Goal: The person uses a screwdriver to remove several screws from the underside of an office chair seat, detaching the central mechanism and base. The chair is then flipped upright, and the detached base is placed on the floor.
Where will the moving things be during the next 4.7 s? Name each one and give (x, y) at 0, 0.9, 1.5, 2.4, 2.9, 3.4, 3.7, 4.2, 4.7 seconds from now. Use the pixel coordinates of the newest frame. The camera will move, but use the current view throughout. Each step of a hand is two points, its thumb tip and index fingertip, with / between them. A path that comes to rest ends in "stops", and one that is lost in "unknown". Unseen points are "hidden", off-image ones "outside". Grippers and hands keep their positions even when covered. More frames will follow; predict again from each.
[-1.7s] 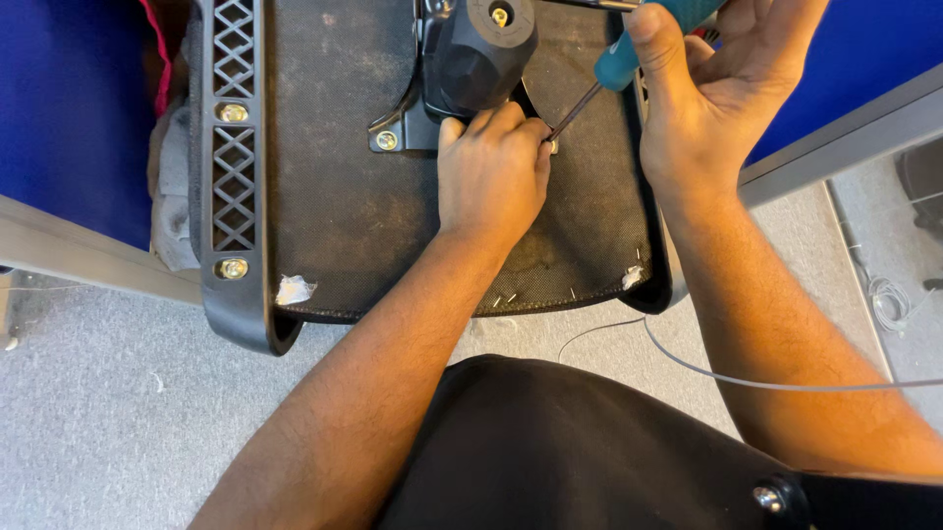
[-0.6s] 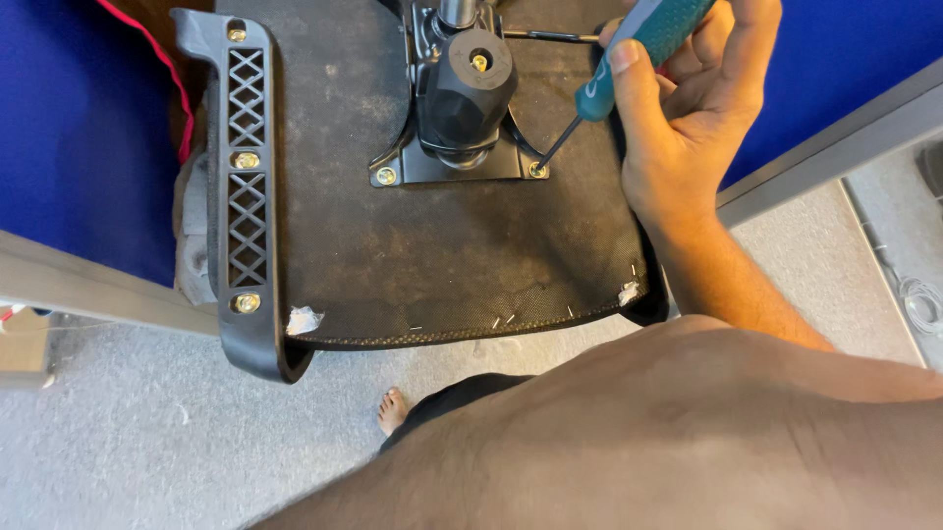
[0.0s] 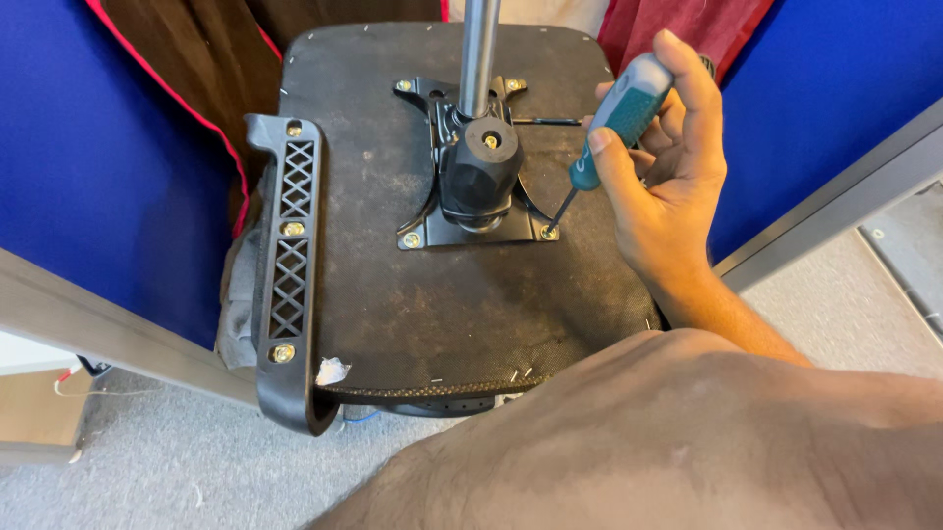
teal-handled screwdriver: (609, 141) (603, 125) (589, 139) (571, 140) (571, 141) (573, 142) (572, 146) (585, 152) (580, 148)
brass screw: (550, 233) (550, 233) (550, 233) (528, 245) stops
left hand: (646, 264)/(675, 194) (782, 335)/(818, 186) (549, 237)/(544, 185) (526, 242)/(520, 239) (525, 242)/(521, 235) stops
right hand: (599, 139)/(668, 61) (584, 126)/(662, 43) (564, 130)/(641, 51) (570, 129)/(612, 49) (578, 123)/(630, 52) (586, 134)/(633, 66) (578, 129)/(633, 59) (594, 141)/(642, 73) (585, 131)/(638, 61)

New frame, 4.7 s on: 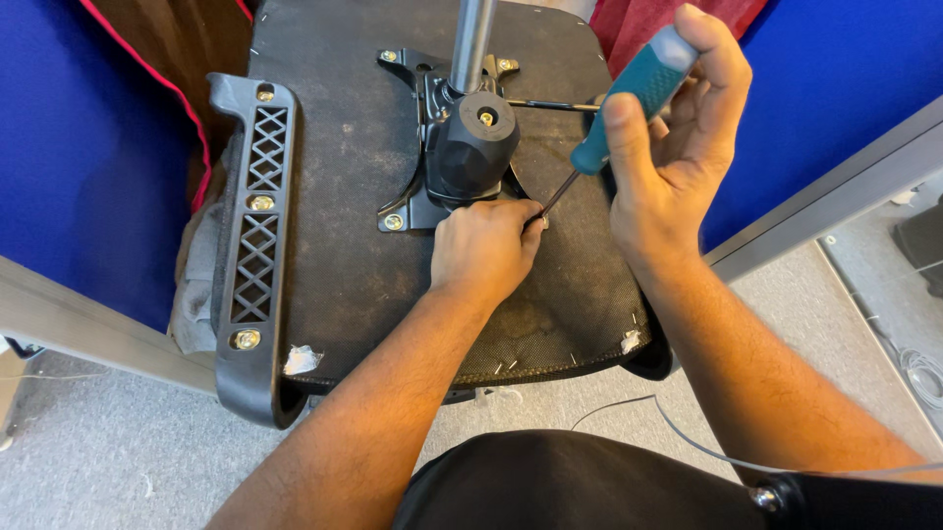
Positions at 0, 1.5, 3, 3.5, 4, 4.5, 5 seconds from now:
right hand: (623, 101)/(694, 24) (613, 99)/(683, 20) (628, 86)/(689, 8) (615, 80)/(685, 12) (634, 83)/(693, 1) (626, 77)/(686, 0) (624, 77)/(693, 3)

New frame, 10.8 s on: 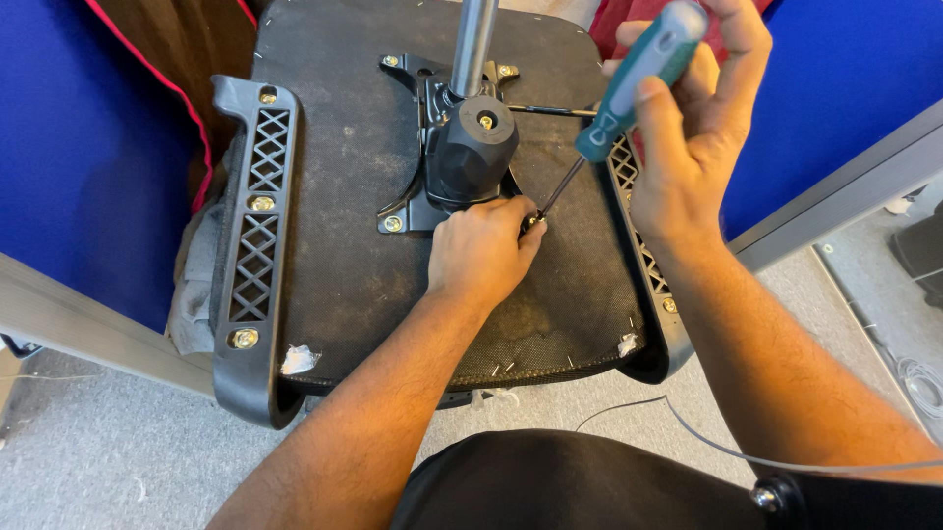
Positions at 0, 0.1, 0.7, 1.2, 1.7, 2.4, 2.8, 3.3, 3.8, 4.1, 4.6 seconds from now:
right hand: (641, 90)/(699, 18) (642, 82)/(697, 13) (632, 82)/(698, 9) (620, 83)/(690, 8) (635, 90)/(703, 7) (626, 82)/(694, 2) (631, 79)/(694, 2) (631, 72)/(691, 3) (617, 85)/(687, 9) (617, 84)/(684, 7) (637, 74)/(703, 2)

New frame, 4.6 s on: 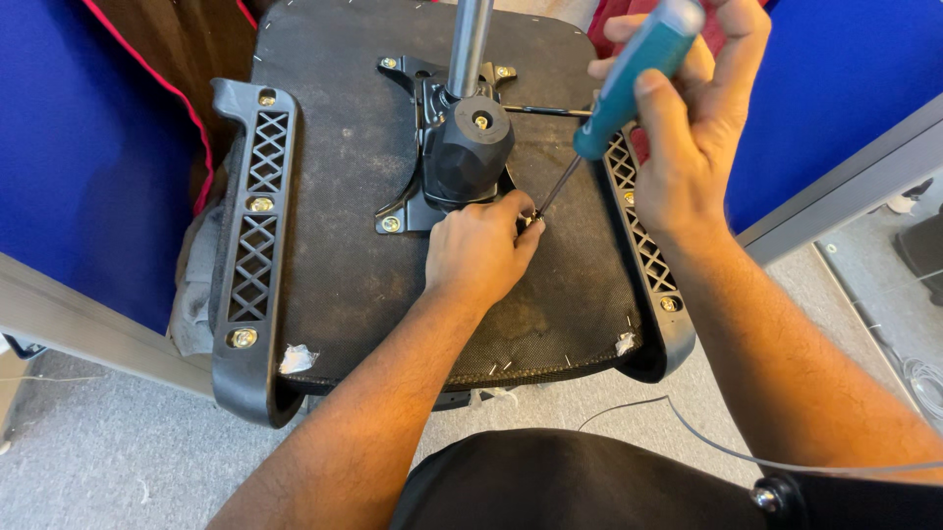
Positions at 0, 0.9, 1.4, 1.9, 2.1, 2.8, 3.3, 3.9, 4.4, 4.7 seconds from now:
teal-handled screwdriver: (617, 97) (618, 100) (620, 98) (616, 92) (621, 97) (616, 99) (614, 92) (641, 147) (559, 203) (549, 206)
brass screw: (536, 216) (536, 216) (537, 217) (539, 218) (538, 218) (540, 218) (537, 216) (530, 200) (509, 213) (494, 223)
left hand: (539, 225)/(527, 216) (537, 225)/(530, 211) (536, 225)/(529, 214) (536, 225)/(534, 209) (537, 223)/(534, 212) (541, 225)/(534, 215) (538, 225)/(533, 209) (540, 205)/(526, 200) (504, 212)/(505, 216) (492, 219)/(488, 217)
right hand: (636, 77)/(701, 5) (624, 79)/(703, 4) (629, 80)/(686, 5) (616, 90)/(700, 7) (625, 87)/(695, 7) (617, 90)/(694, 10) (624, 85)/(695, 11) (620, 114)/(645, 59) (546, 228)/(560, 208) (539, 232)/(553, 211)

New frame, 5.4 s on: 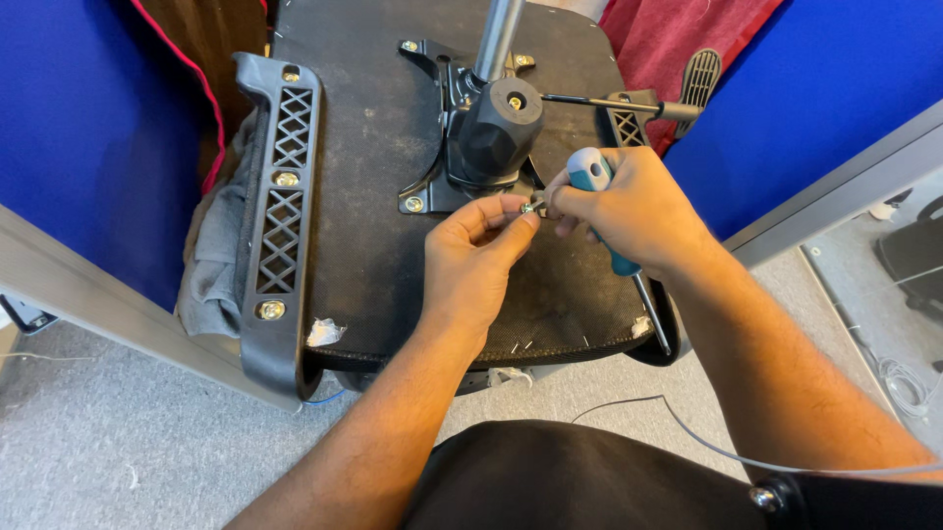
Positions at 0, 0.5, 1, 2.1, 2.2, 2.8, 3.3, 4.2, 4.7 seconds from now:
teal-handled screwdriver: (611, 236) (594, 253) (583, 264) (521, 118) (503, 114) (466, 117) (459, 122) (475, 113) (477, 119)
brass screw: (528, 209) (520, 219) (446, 215) (386, 188) stops
brass screw: (414, 203) (414, 203) (414, 203) (414, 203) (414, 203) (424, 225) (423, 226) (428, 227) hidden
left hand: (532, 219)/(530, 205) (527, 226)/(518, 207) (460, 223)/(458, 210) (409, 205)/(414, 191) (418, 215)/(420, 204) (431, 226)/(429, 218) (436, 227)/(430, 222) stops
right hand: (554, 196)/(549, 200) (537, 209)/(537, 210) (515, 220)/(513, 217) (565, 68)/(572, 27) (544, 70)/(554, 17) (454, 88)/(497, 26) (428, 101)/(497, 33) (480, 87)/(519, 14) (484, 95)/(513, 36)

